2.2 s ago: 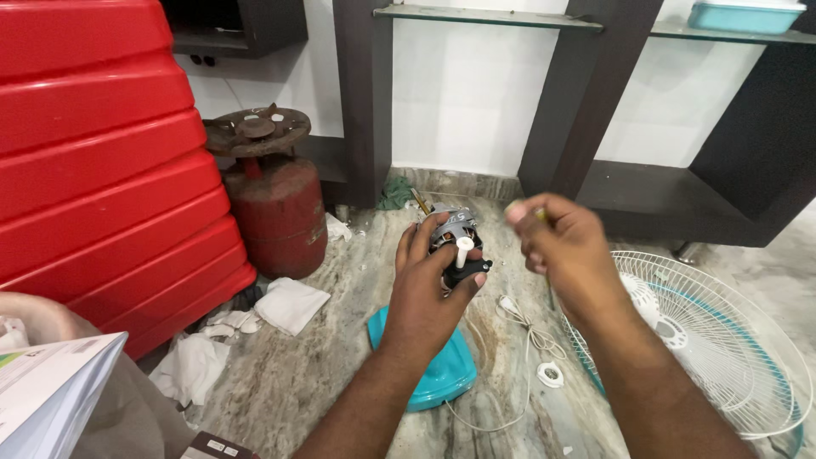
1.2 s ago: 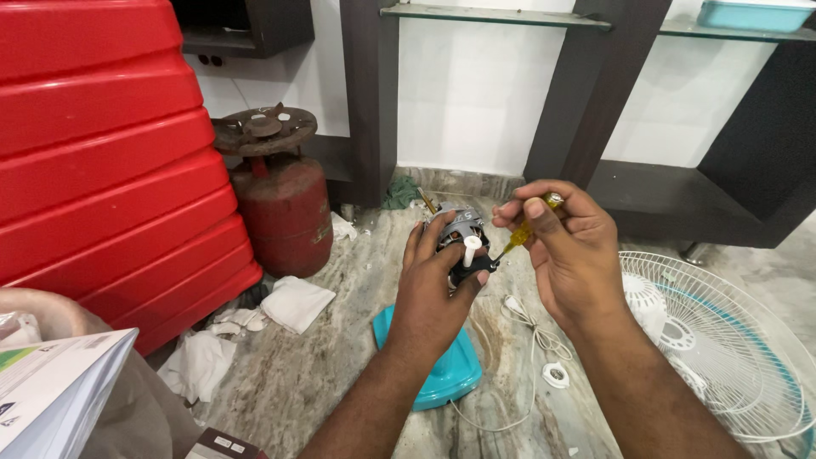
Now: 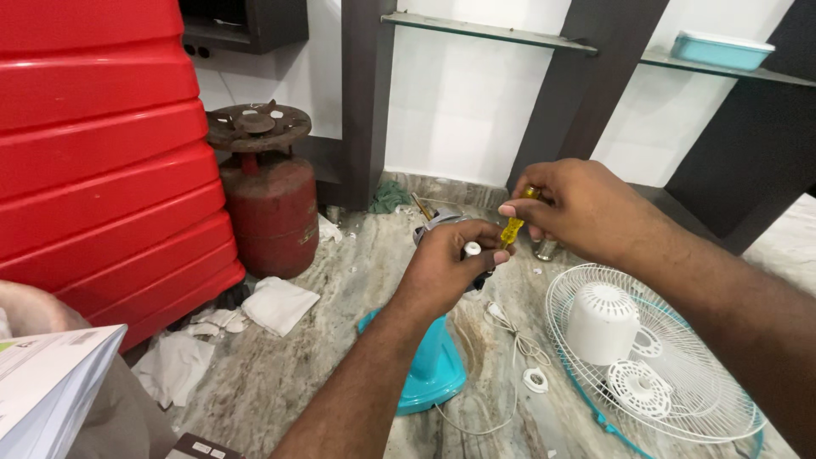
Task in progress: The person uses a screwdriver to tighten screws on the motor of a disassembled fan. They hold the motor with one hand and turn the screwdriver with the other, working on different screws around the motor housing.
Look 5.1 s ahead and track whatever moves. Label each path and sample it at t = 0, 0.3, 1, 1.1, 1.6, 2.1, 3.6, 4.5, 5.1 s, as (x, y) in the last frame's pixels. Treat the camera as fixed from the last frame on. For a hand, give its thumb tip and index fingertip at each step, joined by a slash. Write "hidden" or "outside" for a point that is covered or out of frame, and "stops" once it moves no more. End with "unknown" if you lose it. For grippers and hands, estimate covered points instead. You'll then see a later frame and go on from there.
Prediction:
right hand: (499, 210)/(519, 212) (527, 223)/(517, 218) (514, 239)/(509, 224) (514, 237)/(509, 223) (508, 234)/(521, 232) (514, 243)/(538, 230) (505, 238)/(529, 218) (507, 234)/(519, 221) (511, 232)/(511, 213)

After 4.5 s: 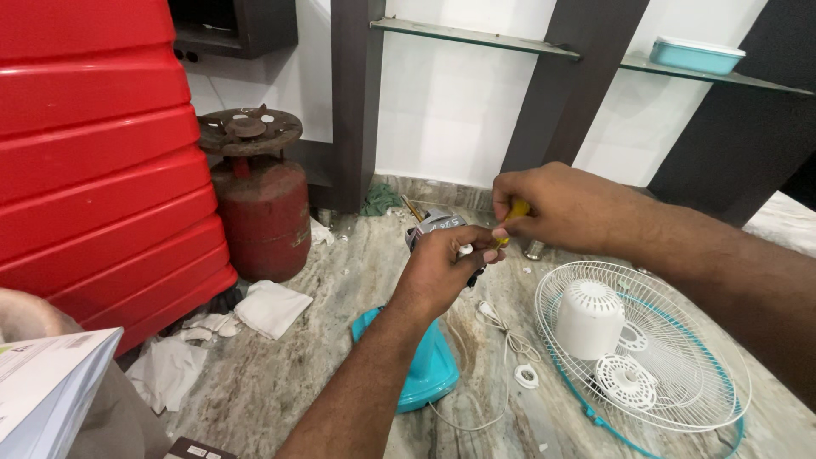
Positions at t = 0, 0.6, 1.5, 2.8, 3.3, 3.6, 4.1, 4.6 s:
yellow-handled screwdriver: (509, 227) (508, 221) (506, 231) (510, 231) (509, 232) (507, 232) (506, 232) (517, 242)
left hand: (495, 253)/(503, 237) (494, 255)/(501, 240) (496, 259)/(501, 245) (493, 261)/(501, 242) (492, 260)/(502, 241) (491, 272)/(499, 248) (486, 264)/(497, 239) (479, 268)/(498, 243)
right hand: (496, 232)/(508, 220) (500, 230)/(500, 212) (498, 242)/(494, 225) (504, 234)/(518, 230) (497, 240)/(501, 227) (496, 241)/(499, 224) (496, 235)/(499, 221) (510, 238)/(519, 232)

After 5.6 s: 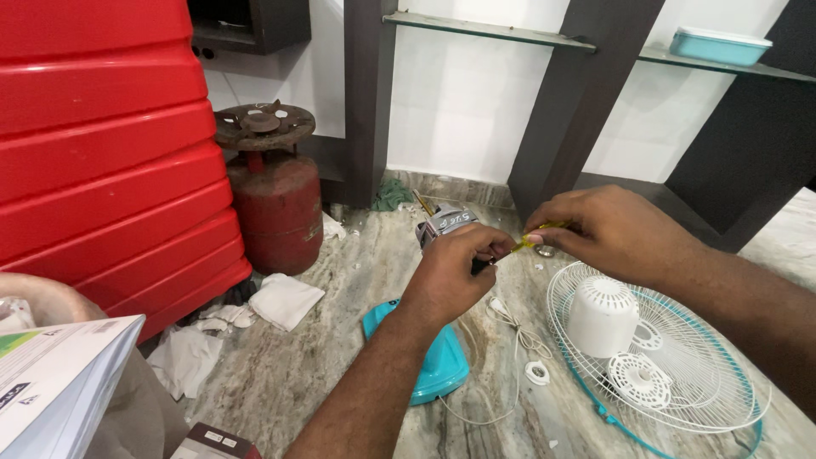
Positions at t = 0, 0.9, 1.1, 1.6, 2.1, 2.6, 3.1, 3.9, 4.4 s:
yellow-handled screwdriver: (528, 240) (525, 238) (524, 238) (517, 233) (513, 229) (508, 231) (510, 222) (512, 227) (508, 236)
left hand: (492, 271)/(510, 246) (491, 271)/(507, 245) (491, 271)/(510, 243) (497, 250)/(505, 237) (502, 250)/(506, 234) (506, 255)/(502, 239) stops
right hand: (527, 241)/(527, 229) (523, 239)/(524, 226) (521, 239)/(521, 226) (517, 230)/(508, 222) (509, 237)/(500, 220) (502, 219)/(511, 218) (507, 235)/(497, 222) (511, 238)/(502, 223) (504, 230)/(519, 222)

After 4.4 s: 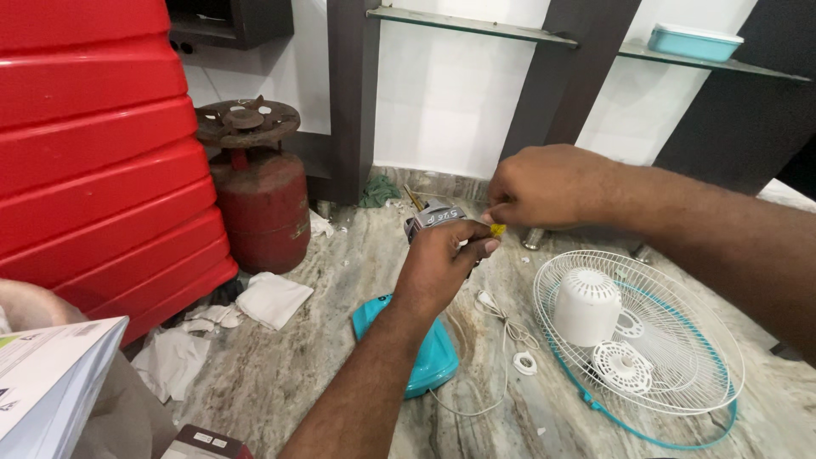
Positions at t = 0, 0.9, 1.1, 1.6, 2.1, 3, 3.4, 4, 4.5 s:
right hand: (493, 222)/(507, 214) (490, 227)/(515, 225) (497, 241)/(494, 220) (481, 224)/(523, 227) (493, 237)/(495, 220) (496, 236)/(497, 217) (490, 232)/(507, 222) (493, 234)/(494, 221) (493, 230)/(516, 227)

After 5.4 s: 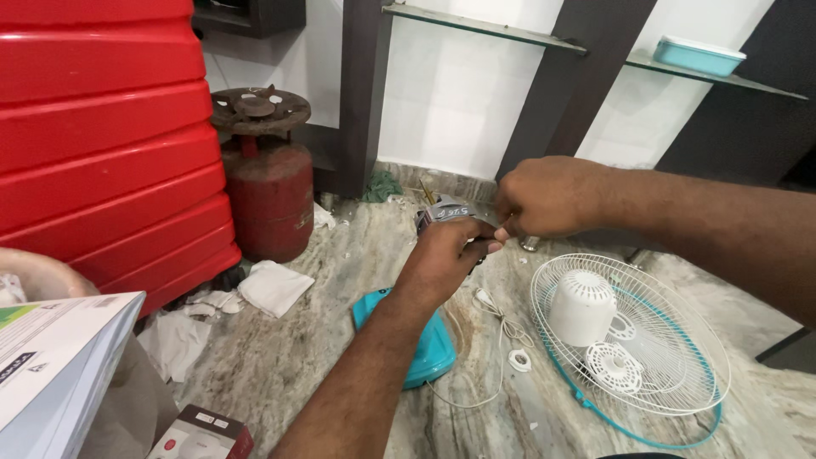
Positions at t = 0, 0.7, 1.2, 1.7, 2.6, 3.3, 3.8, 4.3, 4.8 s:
yellow-handled screwdriver: (509, 223) (524, 232) (532, 330) (527, 346) (509, 366) (508, 371) (530, 335) (534, 315) (536, 330)
left hand: (493, 247)/(498, 236) (493, 238)/(501, 229) (479, 233)/(486, 226) (467, 230)/(476, 230) (468, 237)/(471, 220) (468, 237)/(474, 224) (477, 239)/(479, 229) (502, 264)/(483, 235) (453, 263)/(465, 218)
right hand: (504, 239)/(515, 232) (527, 227)/(538, 248) (526, 316)/(517, 313) (520, 357)/(525, 353) (517, 370)/(518, 371) (516, 385)/(516, 377) (527, 348)/(526, 344) (516, 322)/(518, 323) (516, 338)/(517, 336)

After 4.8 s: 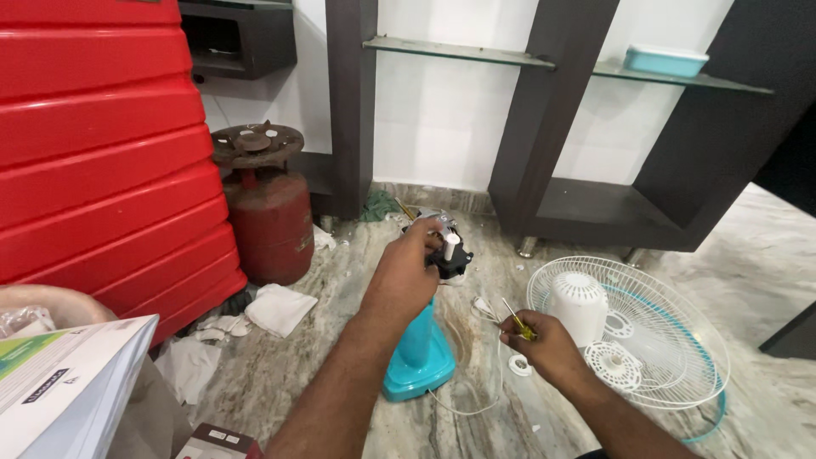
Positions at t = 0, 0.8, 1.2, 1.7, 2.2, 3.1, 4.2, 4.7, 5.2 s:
yellow-handled screwdriver: (523, 328) (491, 271) (475, 234) (459, 230) (453, 236) (472, 258) (476, 255) (493, 245) (503, 240)
left hand: (433, 266)/(440, 224) (444, 271)/(435, 244) (437, 262)/(433, 241) (439, 254)/(429, 243) (430, 250)/(424, 243) (430, 251)/(435, 237) (429, 256)/(435, 242) (431, 251)/(431, 240) (432, 248)/(434, 241)
right hand: (504, 336)/(505, 334) (461, 278)/(465, 273) (452, 241)/(459, 233) (434, 239)/(446, 230) (427, 245)/(442, 239) (444, 257)/(440, 231) (451, 261)/(445, 237) (461, 249)/(457, 237) (474, 241)/(469, 234)

